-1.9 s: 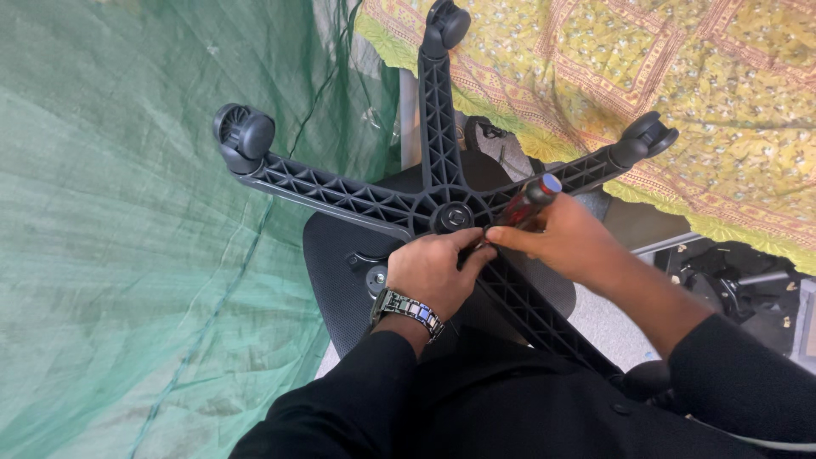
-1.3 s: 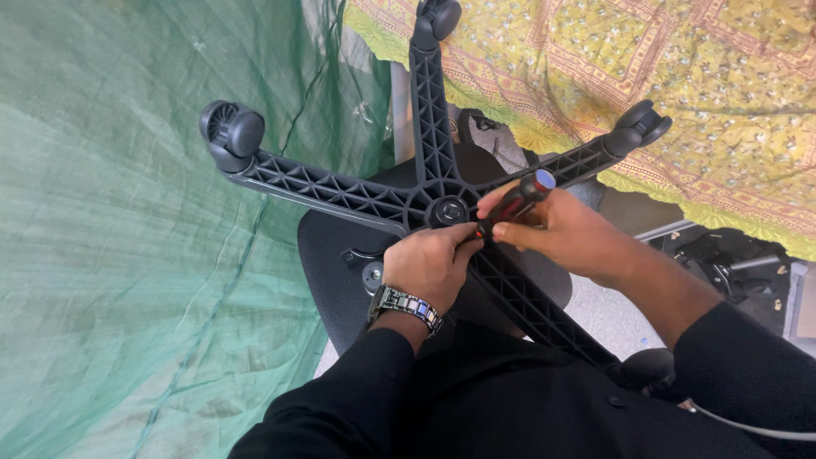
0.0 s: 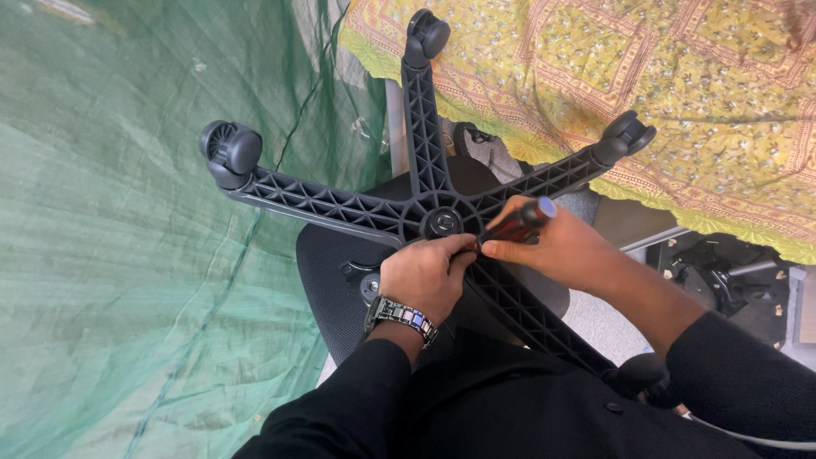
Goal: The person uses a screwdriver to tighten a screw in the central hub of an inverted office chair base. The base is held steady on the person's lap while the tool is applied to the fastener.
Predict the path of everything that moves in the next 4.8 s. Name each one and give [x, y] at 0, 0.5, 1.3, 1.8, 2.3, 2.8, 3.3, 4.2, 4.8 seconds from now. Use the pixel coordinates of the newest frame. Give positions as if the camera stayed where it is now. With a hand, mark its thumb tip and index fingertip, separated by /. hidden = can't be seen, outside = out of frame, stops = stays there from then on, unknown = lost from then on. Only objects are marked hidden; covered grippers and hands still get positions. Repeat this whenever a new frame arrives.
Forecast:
red and black screwdriver: [516, 224] [567, 189] [591, 240] [598, 240] [600, 241] [596, 229] [593, 224] [595, 226] [596, 216]
black five-legged chair base with casters: [442, 223] [444, 220] [448, 210] [447, 201] [452, 204] [454, 195] [444, 206] [445, 214] [440, 211]
left hand: [472, 254]/[470, 241] [482, 264]/[478, 244] [524, 277]/[530, 261] [533, 264]/[534, 256] [534, 267]/[540, 257] [536, 256]/[536, 247] [534, 253]/[534, 246] [543, 261]/[535, 254] [540, 249]/[535, 243]
right hand: [484, 253]/[499, 241] [527, 208]/[523, 209] [558, 255]/[551, 248] [574, 258]/[563, 242] [578, 261]/[568, 238] [580, 250]/[564, 231] [575, 245]/[563, 229] [576, 249]/[567, 235] [577, 243]/[560, 224]

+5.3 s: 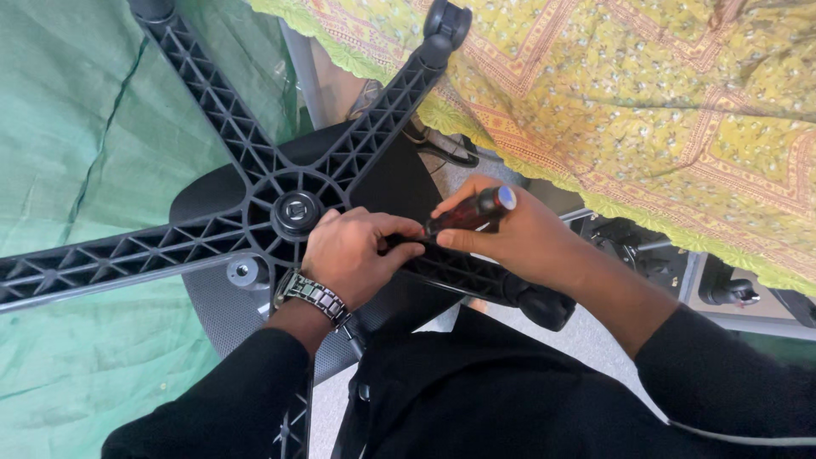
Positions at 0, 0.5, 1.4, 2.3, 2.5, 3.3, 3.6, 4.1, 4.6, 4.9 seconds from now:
red and black screwdriver: [469, 213] [466, 204] [455, 199] [458, 195] [453, 193] [450, 201] [455, 201] stops
right hand: [445, 244]/[446, 221] [432, 233]/[442, 214] [435, 233]/[429, 210] [437, 229]/[448, 206] [430, 225]/[418, 192] [431, 236]/[423, 210] [428, 233]/[420, 205] [431, 242]/[424, 217] [442, 244]/[457, 228] [432, 243]/[424, 223]

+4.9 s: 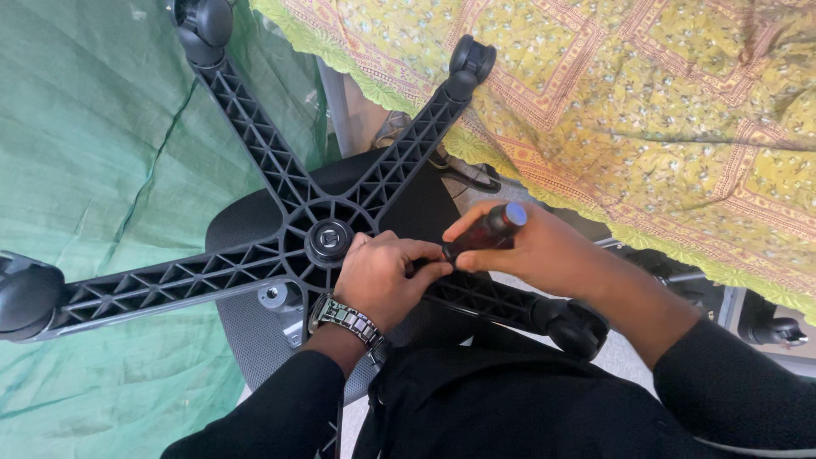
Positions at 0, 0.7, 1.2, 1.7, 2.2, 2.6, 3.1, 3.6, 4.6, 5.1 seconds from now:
right hand: [460, 269]/[452, 248] [461, 263]/[449, 239] [458, 267]/[468, 241] [459, 271]/[460, 241] [456, 268]/[449, 242] [461, 268]/[458, 242] [455, 269]/[470, 248] [460, 265]/[453, 229] [461, 263]/[455, 240] [461, 261]/[460, 237]

